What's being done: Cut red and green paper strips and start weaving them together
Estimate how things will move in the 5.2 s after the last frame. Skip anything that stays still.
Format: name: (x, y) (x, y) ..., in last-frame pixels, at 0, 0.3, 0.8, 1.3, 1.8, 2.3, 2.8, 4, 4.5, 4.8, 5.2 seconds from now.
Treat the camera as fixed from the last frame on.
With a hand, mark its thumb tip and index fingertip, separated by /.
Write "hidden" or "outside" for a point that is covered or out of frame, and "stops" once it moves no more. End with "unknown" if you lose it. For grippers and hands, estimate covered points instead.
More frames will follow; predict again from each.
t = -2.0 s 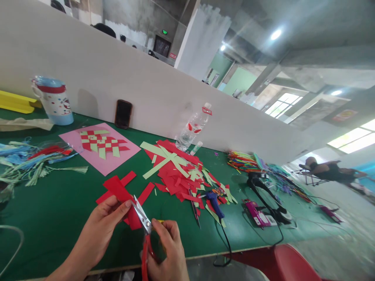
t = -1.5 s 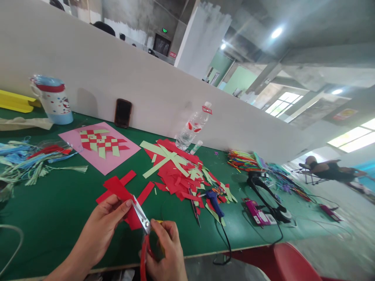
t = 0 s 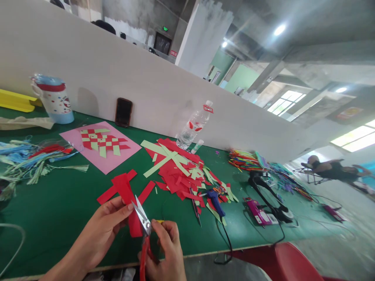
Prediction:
folded red paper strip: (128, 200) (129, 200) (129, 201) (131, 202) (130, 205) (129, 206) (129, 207) (129, 215) (130, 217) (129, 218) (129, 220)
left hand: (138, 203)/(138, 201) (138, 204)/(135, 205) (138, 206)/(138, 206) (135, 201)/(136, 200) (136, 198)/(134, 201) (137, 198)/(134, 202) (135, 198)/(134, 199) (136, 204)/(136, 206) (137, 207)/(138, 208) (138, 207)/(139, 210) (138, 210)/(139, 214)
right hand: (146, 249)/(151, 221) (147, 247)/(150, 220) (146, 250)/(149, 223) (146, 248)/(149, 223) (145, 251)/(148, 222) (143, 249)/(148, 221) (141, 256)/(147, 223) (137, 250)/(145, 224) (137, 251)/(145, 224) (136, 251)/(145, 224) (139, 251)/(145, 223)

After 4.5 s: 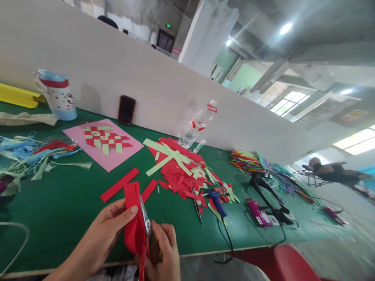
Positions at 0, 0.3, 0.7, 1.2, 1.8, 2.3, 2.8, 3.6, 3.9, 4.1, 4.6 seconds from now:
red and yellow handled scissors: (148, 230) (148, 230) (148, 230) (149, 230) (151, 230) (150, 230) (150, 232) (156, 226) (182, 207) (182, 206) (183, 210)
folded red paper strip: (134, 215) (133, 216) (131, 218) (130, 217) (131, 223) (131, 227) (133, 230) (133, 225) (126, 195) (124, 186) (125, 183)
flat red paper strip: (149, 191) (149, 191) (149, 191) (149, 191) (149, 191) (149, 191) (149, 191) (149, 191) (149, 191) (149, 191) (148, 205)
left hand: (141, 206)/(142, 206) (142, 206)/(142, 209) (142, 209)/(143, 213) (143, 210)/(144, 211) (144, 210)/(147, 212) (143, 211)/(146, 214) (144, 215)/(148, 216) (142, 209)/(144, 215) unknown
right hand: (139, 249)/(148, 222) (138, 249)/(148, 223) (141, 249)/(148, 222) (141, 247)/(148, 222) (146, 246)/(151, 220) (143, 251)/(148, 221) (145, 247)/(149, 220) (154, 238)/(156, 215) (186, 220)/(183, 204) (187, 218)/(182, 204) (156, 197)/(142, 187)

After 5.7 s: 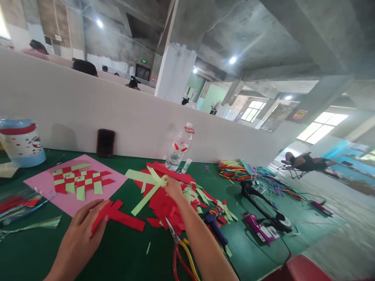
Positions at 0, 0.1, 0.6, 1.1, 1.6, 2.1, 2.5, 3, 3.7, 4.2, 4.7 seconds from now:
red and yellow handled scissors: (179, 247) (179, 247) (179, 247) (180, 241) (205, 223) (198, 217) stops
folded red paper strip: (101, 217) (100, 219) (91, 226) stops
light green paper strip: (158, 177) (158, 178) (131, 272) (114, 237) (105, 255) (114, 239) (130, 217) (79, 196) (104, 205) (119, 213) (134, 222)
left hand: (104, 215)/(107, 201) (106, 216)/(109, 202) (113, 239)/(127, 230) (103, 222)/(109, 209) (101, 218)/(108, 207) (110, 216)/(112, 203) (125, 230)/(129, 215) (94, 210)/(88, 210) (114, 214)/(109, 217) (123, 219)/(120, 230) (132, 232)/(129, 244)
right hand: (159, 183)/(161, 179) (158, 182)/(160, 178) (126, 260)/(129, 239) (188, 258)/(186, 235) (176, 210)/(174, 200) (103, 246)/(110, 220) (123, 218)/(130, 224) outside (114, 275)/(110, 269) (136, 226)/(138, 209) (130, 220)/(129, 232)

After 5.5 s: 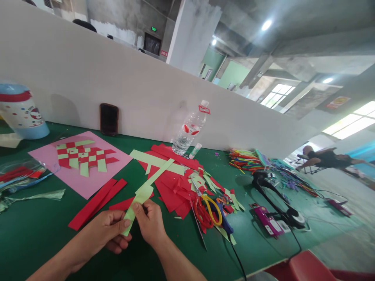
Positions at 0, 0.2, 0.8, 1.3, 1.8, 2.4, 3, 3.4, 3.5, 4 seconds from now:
light green paper strip: (137, 208) (136, 208) (139, 217) (141, 220) (132, 225) (131, 221) (136, 214) (134, 214) (134, 214) (136, 207)
left hand: (137, 220)/(130, 230) (137, 220)/(130, 229) (138, 237)/(122, 241) (136, 233)/(120, 242) unknown
right hand: (132, 202)/(136, 214) (133, 202)/(134, 213) (146, 193)/(146, 198) (152, 189)/(154, 197) (137, 201)/(142, 208) (144, 196)/(144, 204) (151, 190)/(150, 198) (130, 208)/(132, 219) (138, 199)/(139, 212) (153, 189)/(147, 193)

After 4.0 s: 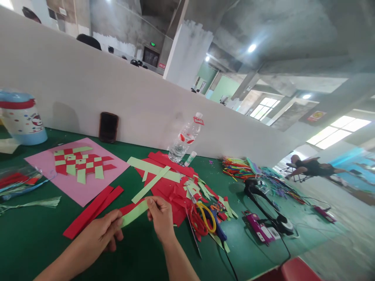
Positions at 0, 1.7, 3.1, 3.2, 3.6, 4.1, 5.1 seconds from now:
light green paper strip: (134, 214) (96, 202) stops
light green paper strip: (151, 184) (123, 241) (125, 221) (125, 221) (132, 220) (130, 228) (131, 231)
right hand: (150, 195)/(144, 200) (133, 209)/(122, 207) (127, 209)/(132, 213) (127, 209)/(131, 212) (137, 201)/(136, 203) (144, 195)/(142, 203) (148, 195)/(143, 199)

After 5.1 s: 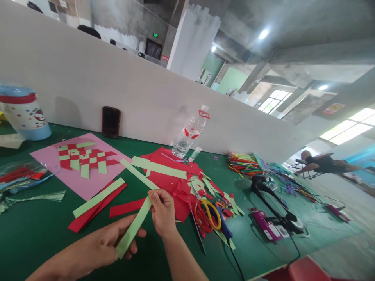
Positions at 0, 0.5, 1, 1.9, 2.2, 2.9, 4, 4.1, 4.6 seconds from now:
red and yellow handled scissors: (206, 211) (206, 211) (206, 211) (206, 211) (206, 211) (201, 210) (159, 222) (150, 228) (140, 228)
light green paper strip: (134, 226) (124, 240) (123, 228) (134, 235) (125, 245) (127, 236) (127, 217) (126, 216) (122, 210)
left hand: (128, 248)/(143, 219) (133, 220)/(139, 232) (134, 213)/(131, 227) (134, 240)/(139, 236) (139, 222)/(136, 230) (130, 216)/(124, 228) unknown
right hand: (151, 191)/(146, 194) (144, 205)/(140, 209) (138, 197)/(139, 204) (140, 198)/(144, 206) (125, 212)/(133, 217) (205, 214)/(202, 202) (158, 243)/(163, 209) (153, 247)/(151, 214) (146, 248)/(141, 215)

